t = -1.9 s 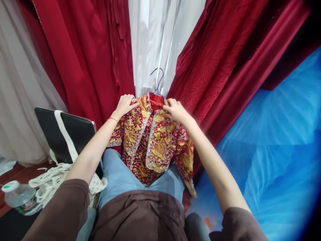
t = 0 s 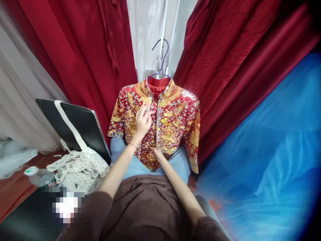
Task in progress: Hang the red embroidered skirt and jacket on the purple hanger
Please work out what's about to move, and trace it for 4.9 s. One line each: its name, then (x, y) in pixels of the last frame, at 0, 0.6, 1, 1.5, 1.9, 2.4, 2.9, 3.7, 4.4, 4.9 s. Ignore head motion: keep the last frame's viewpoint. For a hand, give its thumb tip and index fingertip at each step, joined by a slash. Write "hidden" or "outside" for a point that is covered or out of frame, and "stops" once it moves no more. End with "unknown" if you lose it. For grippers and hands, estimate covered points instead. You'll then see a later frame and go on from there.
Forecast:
left hand: (150, 116)/(152, 115) (139, 144)/(139, 148) (144, 147)/(143, 151) (148, 148)/(147, 150) (150, 149)/(148, 150) (151, 148)/(149, 152) (151, 148)/(148, 151) (150, 149)/(147, 154) (150, 150)/(149, 150) (151, 150)/(150, 149)
right hand: (152, 147)/(153, 147) (152, 149)/(154, 151) (153, 152)/(155, 154) (150, 149)/(154, 154) (154, 148)/(155, 153) (152, 152)/(158, 160) (151, 153)/(157, 160) (150, 149)/(155, 156) (146, 150)/(151, 154) (149, 145)/(152, 149)

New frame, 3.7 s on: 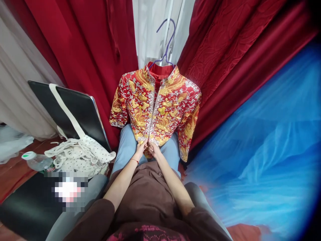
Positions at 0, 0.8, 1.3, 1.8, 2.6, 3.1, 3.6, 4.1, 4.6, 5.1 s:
left hand: (148, 140)/(145, 145) (148, 141)/(147, 141) (149, 141)/(148, 140) (149, 140)/(146, 142) (151, 123)/(150, 123) (152, 121)/(150, 122) (141, 81)/(137, 75) (138, 69)/(131, 76) (155, 74)/(146, 74) (152, 72)/(144, 76)
right hand: (148, 140)/(153, 147) (144, 141)/(149, 145) (148, 136)/(150, 140) (151, 120)/(149, 124) unknown

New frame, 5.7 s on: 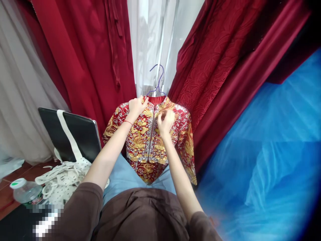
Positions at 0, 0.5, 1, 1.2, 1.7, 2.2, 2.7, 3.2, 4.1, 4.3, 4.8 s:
red and gold embroidered jacket: (151, 133) (151, 134) (152, 132) (152, 132) (152, 130) (152, 131) (154, 132) (164, 137) (170, 139) (171, 139) (179, 149)
red embroidered skirt: (148, 171) (148, 171) (148, 171) (148, 171) (148, 171) (148, 171) (148, 171) (148, 171) (142, 142) (142, 139) (147, 139)
left hand: (147, 98)/(142, 101) (146, 98)/(142, 101) (145, 99)/(142, 101) (146, 99)/(142, 100) (151, 103)/(143, 99) (142, 117)/(136, 101) (115, 99)/(113, 98) (113, 93)/(115, 93) (142, 96)/(142, 101) stops
right hand: (161, 112)/(162, 110) (155, 110)/(154, 115) (153, 136)/(151, 139) (152, 155)/(151, 158) (147, 159)/(149, 162) (153, 100)/(160, 92) (155, 103)/(161, 97) (160, 105)/(163, 100) (172, 108)/(170, 107) (180, 109)/(177, 108) (195, 124)/(194, 125)

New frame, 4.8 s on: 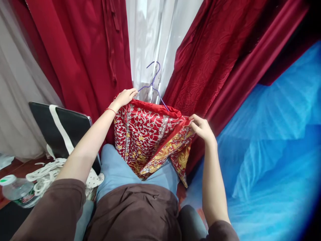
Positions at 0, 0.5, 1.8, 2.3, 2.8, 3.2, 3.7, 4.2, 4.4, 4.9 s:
red and gold embroidered jacket: (173, 146) (168, 165) hidden (126, 164) (130, 157) (134, 143) (121, 139) (119, 140) (126, 129) (136, 131)
red embroidered skirt: (142, 136) (146, 138) (148, 127) (163, 119) stops
right hand: (189, 123)/(189, 123) (172, 145)/(170, 146) (165, 129)/(166, 127) (146, 149)/(148, 153) (156, 118)/(158, 126) (151, 84)/(157, 98) (146, 127)/(162, 115) (146, 127)/(148, 132) (157, 111)/(156, 111) (162, 91)/(155, 98)

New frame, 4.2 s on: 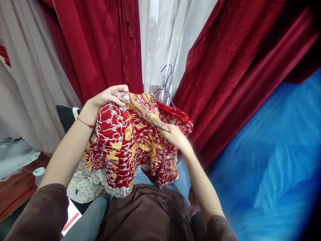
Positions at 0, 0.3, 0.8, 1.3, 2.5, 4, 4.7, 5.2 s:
red and gold embroidered jacket: (133, 141) (140, 130) (150, 132) (143, 137) (76, 122) (93, 126) stops
red embroidered skirt: (177, 120) (177, 120) (177, 120) (177, 120) (177, 120) (162, 141) (159, 142) (159, 142)
left hand: (127, 104)/(127, 97) (128, 99)/(133, 91) unknown
right hand: (159, 128)/(160, 133) (173, 112)/(171, 113) (180, 94)/(170, 101) (152, 85)/(152, 83) (102, 118)/(93, 114) (155, 120)/(157, 119) (164, 124)/(163, 127) (172, 129)/(173, 131)

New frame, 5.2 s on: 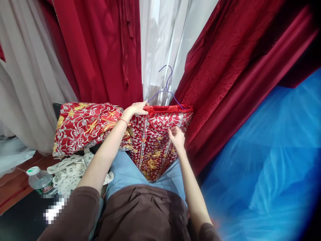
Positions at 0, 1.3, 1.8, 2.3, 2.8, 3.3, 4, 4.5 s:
left hand: (147, 113)/(148, 107) (144, 117)/(147, 105) (144, 115)/(147, 106) (142, 110)/(143, 106) (145, 107)/(145, 108) (145, 104)/(144, 106) (143, 99)/(143, 102) (147, 106)/(142, 101)
right hand: (169, 129)/(170, 131) (152, 123)/(153, 125) (159, 144)/(160, 142) (146, 116)/(146, 116) (144, 113)/(145, 116) (146, 113)/(145, 114) (143, 124)/(142, 127) (156, 138)/(153, 140)

